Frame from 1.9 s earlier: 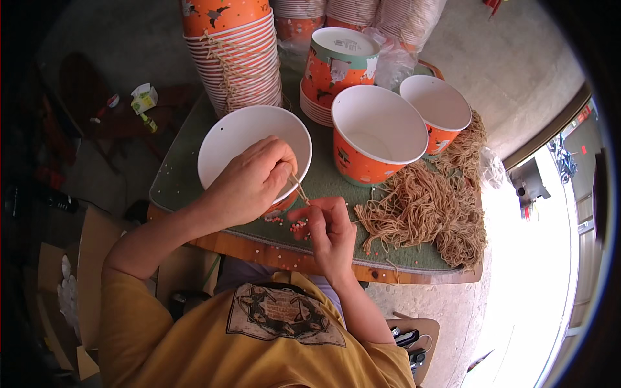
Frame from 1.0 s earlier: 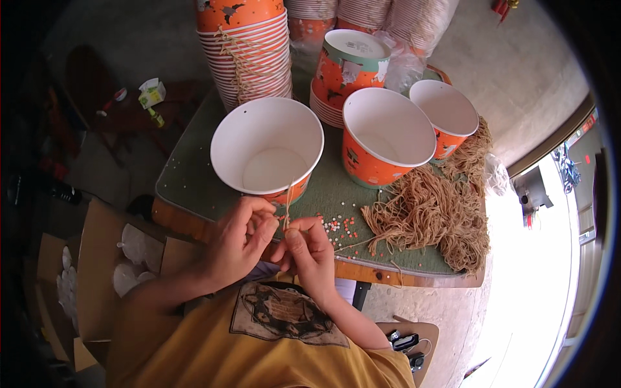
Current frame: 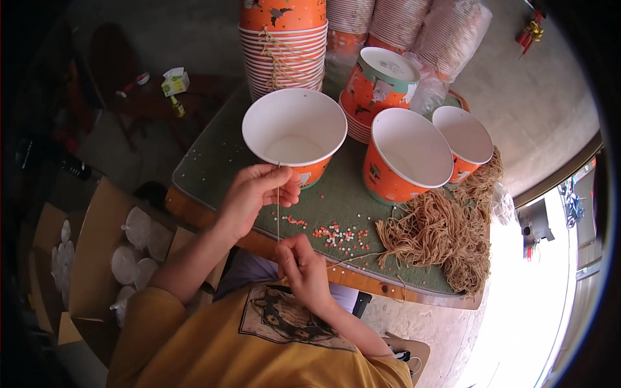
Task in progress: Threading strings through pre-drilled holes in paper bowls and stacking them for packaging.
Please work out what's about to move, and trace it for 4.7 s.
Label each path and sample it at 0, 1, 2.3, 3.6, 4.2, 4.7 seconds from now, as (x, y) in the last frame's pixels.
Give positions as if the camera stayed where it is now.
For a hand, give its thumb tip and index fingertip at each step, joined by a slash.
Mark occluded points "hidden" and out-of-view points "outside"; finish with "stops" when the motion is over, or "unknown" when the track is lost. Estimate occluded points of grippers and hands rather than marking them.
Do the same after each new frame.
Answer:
orange paper bowl with white interior: (294, 136) (297, 133) (284, 134) (285, 134) (285, 133) (282, 129)
tan twine string: (278, 219) (294, 215) (326, 150) (324, 147) (325, 146) (276, 113)
left hand: (284, 166)/(295, 176) (333, 207)/(334, 171) (296, 210)/(288, 208) (289, 154)/(302, 149) (295, 160)/(301, 164) (307, 153)/(306, 151)
right hand: (280, 247)/(282, 251) (306, 261)/(307, 242) (309, 211)/(317, 188) (304, 182)/(311, 187) (302, 181)/(310, 186) (311, 166)/(320, 159)

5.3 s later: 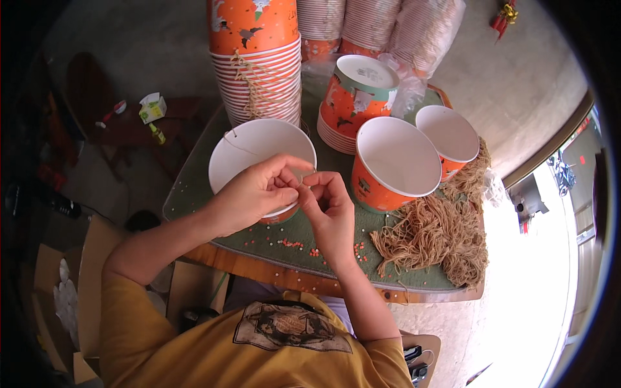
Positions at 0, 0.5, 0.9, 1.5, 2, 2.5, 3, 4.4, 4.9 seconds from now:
tan twine string: (299, 178) (306, 180) (310, 167) (311, 177) (313, 185) (311, 192) stops
left hand: (299, 193)/(304, 183) (302, 184)/(308, 184) (309, 183)/(310, 190) (306, 181)/(311, 185) (306, 191)/(310, 181) (300, 197)/(308, 185) stops
right hand: (301, 189)/(306, 185) (317, 184)/(317, 176) (327, 183)/(326, 175) (307, 202)/(311, 197) (327, 194)/(324, 192) (313, 201)/(319, 201) (312, 200)/(320, 196) stops

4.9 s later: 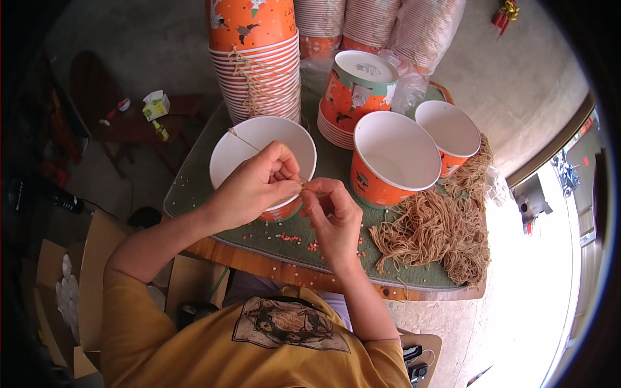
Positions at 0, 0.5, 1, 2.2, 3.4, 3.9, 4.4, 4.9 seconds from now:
orange paper bowl with white interior: (263, 167) (263, 167) (263, 167) (256, 169) (260, 171) (261, 167) (236, 4) outside
tan twine string: (304, 184) (303, 190) (295, 200) (306, 177) (287, 183) (279, 179) (261, 99) (248, 28)
left hand: (297, 186)/(294, 174) (291, 190)/(295, 175) (287, 187)/(290, 172) (279, 216)/(289, 203) (260, 219)/(265, 219) (244, 208)/(246, 207) (195, 126)/(160, 46) (229, 2)/outside
right hand: (305, 196)/(311, 191) (307, 197)/(311, 194) (302, 210)/(308, 209) (305, 222)/(301, 199) (271, 243)/(270, 235) (272, 234)/(269, 214) outside/(328, 7) outside

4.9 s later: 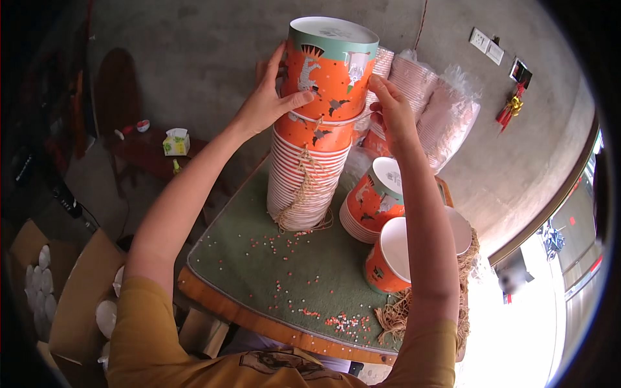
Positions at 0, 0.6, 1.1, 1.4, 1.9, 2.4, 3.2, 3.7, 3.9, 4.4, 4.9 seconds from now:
orange paper bowl with white interior: (328, 72) (315, 109) stops
orange paper bowl with white interior: (392, 255) (392, 255) (392, 251) (349, 254) (354, 261) (354, 261) (351, 262) (347, 264) (341, 260) (348, 263) (344, 265)
tan twine string: hidden hidden hidden hidden (386, 295) (367, 309) (347, 294) (347, 295) (347, 295) (361, 284) (368, 290)
left hand: (314, 98)/(280, 41) (308, 152)/(313, 128) (363, 245)/(369, 241) (335, 285)/(347, 278) (384, 313)/(384, 292) (353, 311)/(346, 319) (335, 292)/(343, 287) (350, 277)/(354, 271) (347, 288)/(343, 289) (362, 292)/(367, 281) (368, 290)/(367, 285)
right hand: (374, 78)/(364, 79) (376, 146)/(374, 140) (429, 304)/(427, 299) (398, 306)/(400, 307) (399, 286)/(390, 288) (373, 304)/(379, 293) (347, 297)/(353, 305) (346, 296)/(354, 302) (351, 295)/(356, 300) (365, 284)/(361, 285) (383, 283)/(372, 283)

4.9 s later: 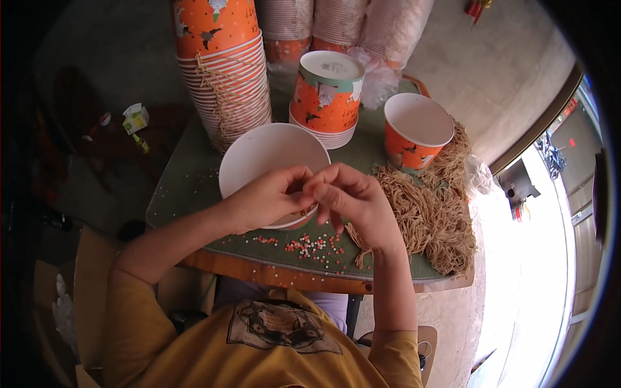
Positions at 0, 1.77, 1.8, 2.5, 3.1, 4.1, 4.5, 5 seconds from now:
tan twine string: (310, 201) (325, 185) (325, 185) (339, 186) (325, 201) (328, 209) (324, 209) (321, 209)
left hand: (315, 202)/(314, 196) (319, 191)/(325, 189) (319, 191)/(326, 188) (319, 196)/(332, 175) (316, 202)/(335, 171) (313, 206)/(335, 175) (316, 208)/(348, 171) (314, 211)/(317, 202)
right hand: (319, 188)/(309, 190) (328, 222)/(324, 196) (329, 222)/(323, 197) (345, 198)/(353, 181) (325, 210)/(332, 211) (335, 211)/(330, 211) (329, 213)/(328, 212) (320, 214)/(321, 212)

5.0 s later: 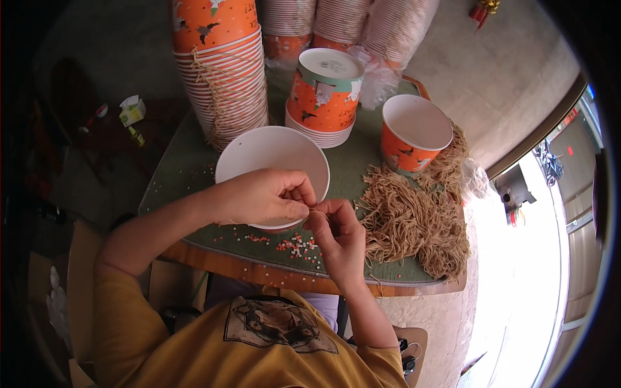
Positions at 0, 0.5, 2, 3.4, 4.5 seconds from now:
left hand: (306, 211)/(310, 202) (307, 212)/(309, 209) (309, 206)/(310, 199) (299, 209)/(302, 203) (307, 207)/(321, 183)
right hand: (313, 214)/(314, 212) (312, 216)/(316, 214) (317, 212)/(319, 211) (304, 218)/(313, 219) (324, 209)/(323, 212)

